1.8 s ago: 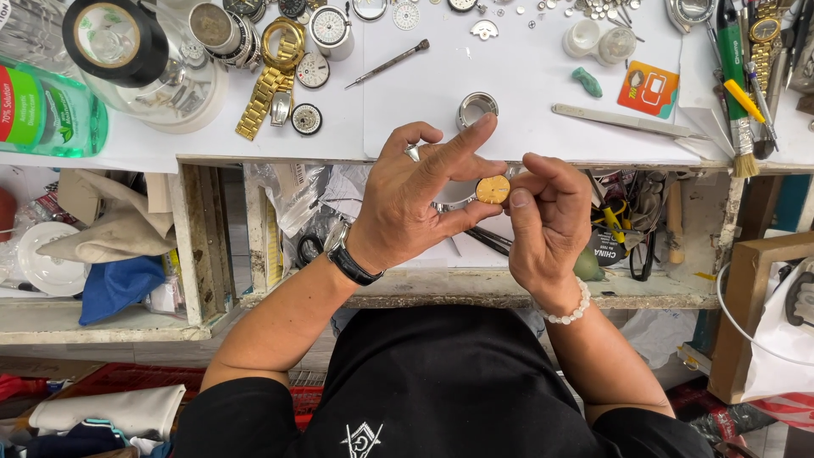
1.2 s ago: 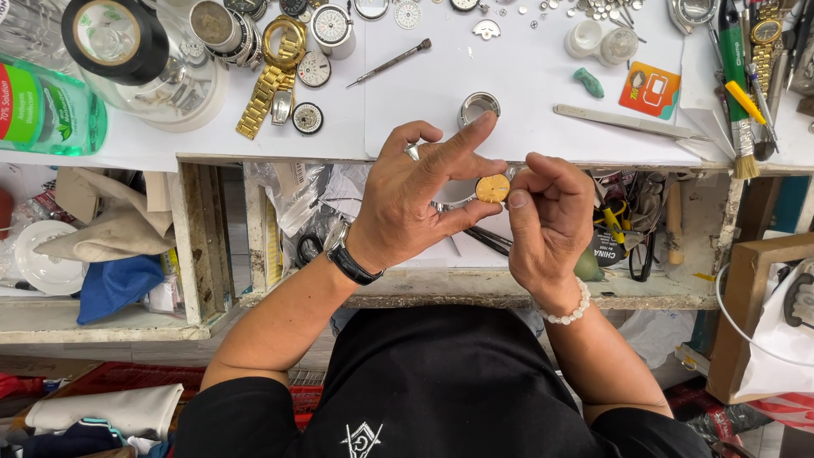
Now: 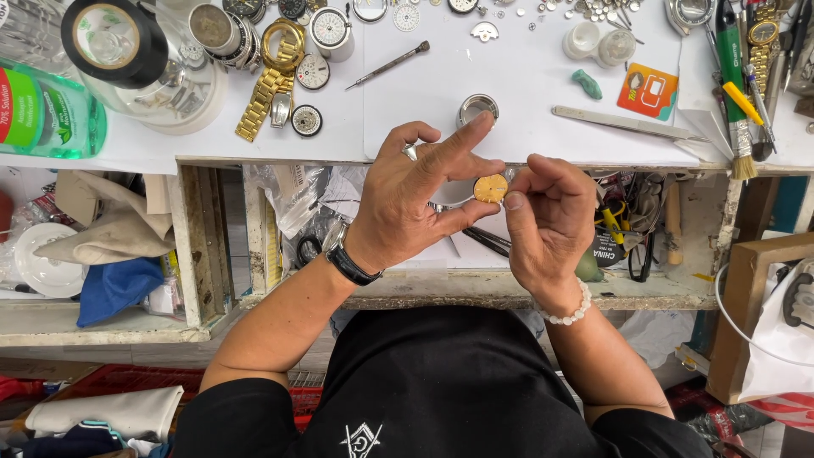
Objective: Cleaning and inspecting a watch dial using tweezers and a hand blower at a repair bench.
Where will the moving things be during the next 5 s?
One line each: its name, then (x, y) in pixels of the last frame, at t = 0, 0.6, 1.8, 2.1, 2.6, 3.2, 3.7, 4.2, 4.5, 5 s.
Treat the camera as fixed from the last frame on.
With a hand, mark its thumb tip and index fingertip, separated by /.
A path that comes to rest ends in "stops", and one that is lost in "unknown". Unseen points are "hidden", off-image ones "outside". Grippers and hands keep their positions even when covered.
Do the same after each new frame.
gold watch dial with movement: (491, 188) (490, 187) (486, 164) (488, 116) (480, 113) (482, 115) (481, 117) (479, 113) (479, 115) (462, 115)
silver tweezers: (627, 123) (627, 123) (627, 123) (627, 123) (627, 123) (627, 123) (627, 123) (627, 123) (631, 124) (488, 21)
left hand: (505, 202)/(478, 127) (505, 202)/(478, 125) (501, 180)/(473, 93) (502, 130)/(478, 28) (494, 127)/(470, 22) (493, 134)/(467, 28) (493, 133)/(467, 22) (491, 136)/(455, 19) (485, 129)/(459, 91) (464, 131)/(423, 108)
right hand: (517, 193)/(541, 164) (519, 189)/(539, 162) (509, 172)/(520, 162) (511, 124)/(515, 121) (504, 113)/(507, 112) (506, 117)/(510, 111) (502, 118)/(507, 117) (625, 121)/(634, 101) (637, 121)/(642, 115) (445, 21)/outside

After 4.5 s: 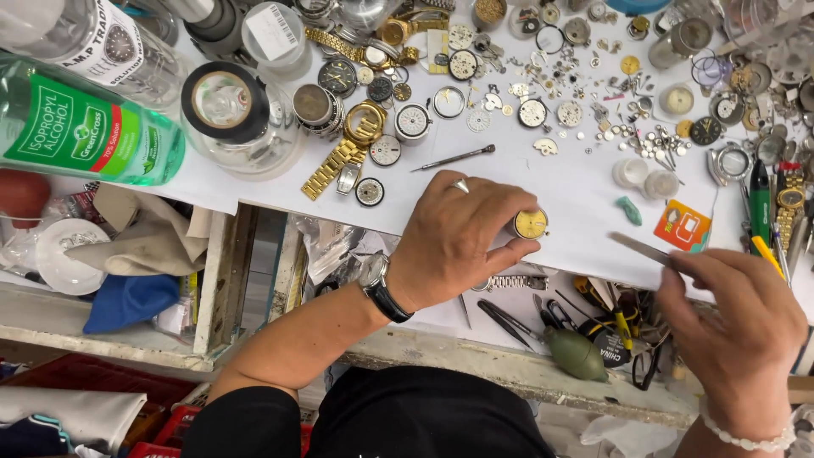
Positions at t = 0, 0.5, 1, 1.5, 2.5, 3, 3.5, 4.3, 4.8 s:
silver tweezers: (668, 260) (561, 156) (520, 136) (625, 201) (664, 198) (676, 198) (680, 270) (583, 292) (568, 279)
left hand: (538, 243)/(526, 210) (521, 242)/(491, 219) (514, 239)/(485, 221) (517, 238)/(491, 219) outside outside unknown
right hand: (674, 259)/(680, 257) (523, 147)/(533, 131) (495, 128)/(501, 117) (584, 182)/(593, 172) unknown

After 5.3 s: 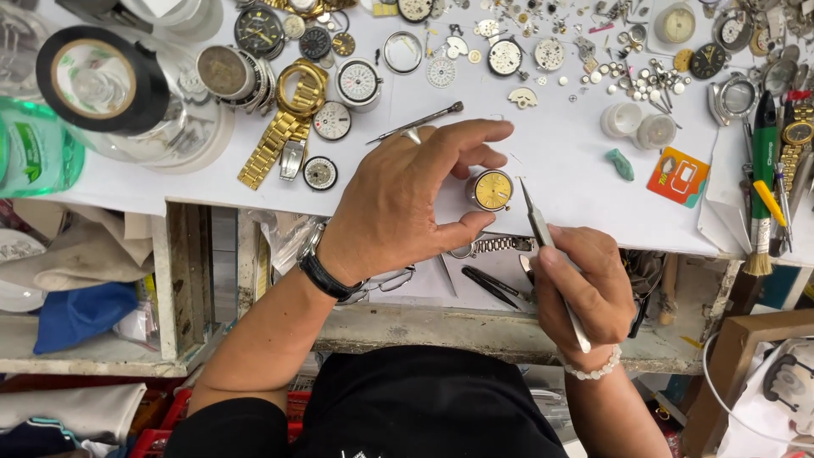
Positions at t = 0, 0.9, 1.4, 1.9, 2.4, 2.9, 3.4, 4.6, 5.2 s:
silver tweezers: (555, 265) (545, 266) (546, 266) (547, 264) (583, 261) (556, 279) stops
left hand: (487, 217)/(500, 133) (468, 207)/(496, 119) (467, 205)/(497, 117) (470, 206)/(498, 118) (482, 210)/(497, 120) (501, 209)/(512, 141) (520, 212)/(504, 133) stops
right hand: (541, 257)/(545, 254) (539, 268)/(532, 261) (538, 267)/(532, 260) (541, 265)/(533, 259) (564, 266)/(585, 256) (537, 264)/(552, 255) (530, 259)/(542, 253) stops

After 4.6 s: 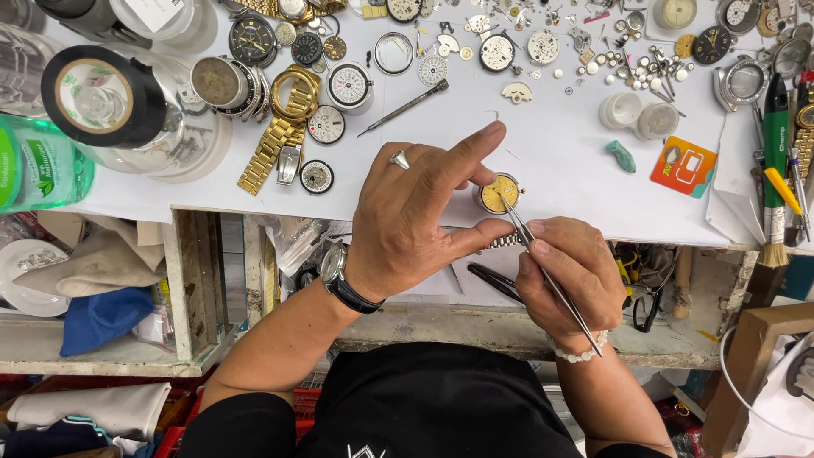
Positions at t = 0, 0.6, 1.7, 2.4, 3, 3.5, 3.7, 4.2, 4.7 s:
left hand: (518, 212)/(489, 138) (517, 213)/(494, 144) (521, 219)/(502, 151) (517, 218)/(499, 144) (517, 219)/(505, 153) (520, 215)/(483, 124) (516, 213)/(485, 128) stops
right hand: (527, 255)/(539, 249) (528, 253)/(538, 249) (528, 254)/(537, 248) (527, 254)/(536, 248) (529, 253)/(538, 250) (533, 253)/(549, 237) (530, 248)/(545, 232) stops

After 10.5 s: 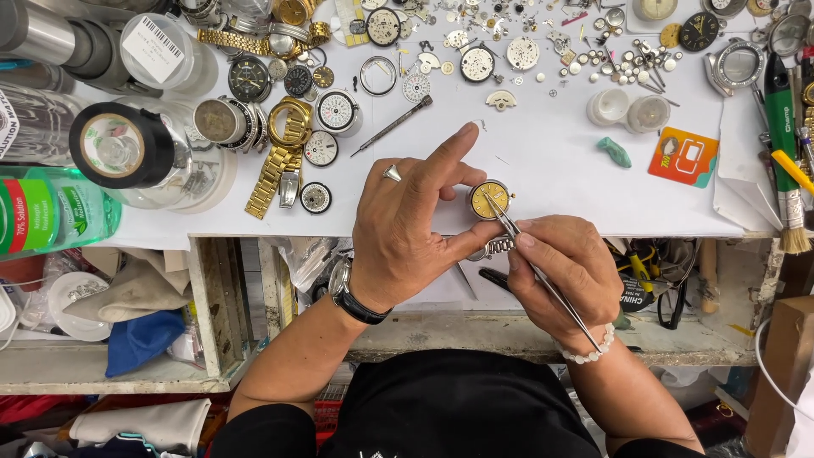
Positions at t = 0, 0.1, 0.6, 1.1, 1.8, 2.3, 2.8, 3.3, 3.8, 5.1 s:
silver tweezers: (543, 274) (544, 274) (639, 284) (611, 188) (625, 193) stops
green-handled paintbrush: (783, 145) (783, 145) (783, 145) (783, 145) (782, 131) (751, 152) (744, 159) stops
small yellow tool: (794, 172) (794, 172) (794, 172) (794, 172) (789, 172) (775, 175) stops
left hand: (506, 217)/(466, 141) (505, 216)/(465, 140) (506, 218)/(469, 136) (514, 219)/(496, 123) (509, 224)/(496, 121) (507, 222)/(491, 124) (508, 221)/(495, 126) (507, 230)/(484, 134) (510, 229)/(490, 138) (523, 243)/(493, 146)
right hand: (517, 244)/(523, 241) (517, 244)/(523, 240) (650, 300)/(647, 259) (653, 193)/(651, 190) (781, 177)/(813, 160) (770, 182)/(789, 166) outside (676, 219)/(690, 201) (697, 214)/(713, 191) outside

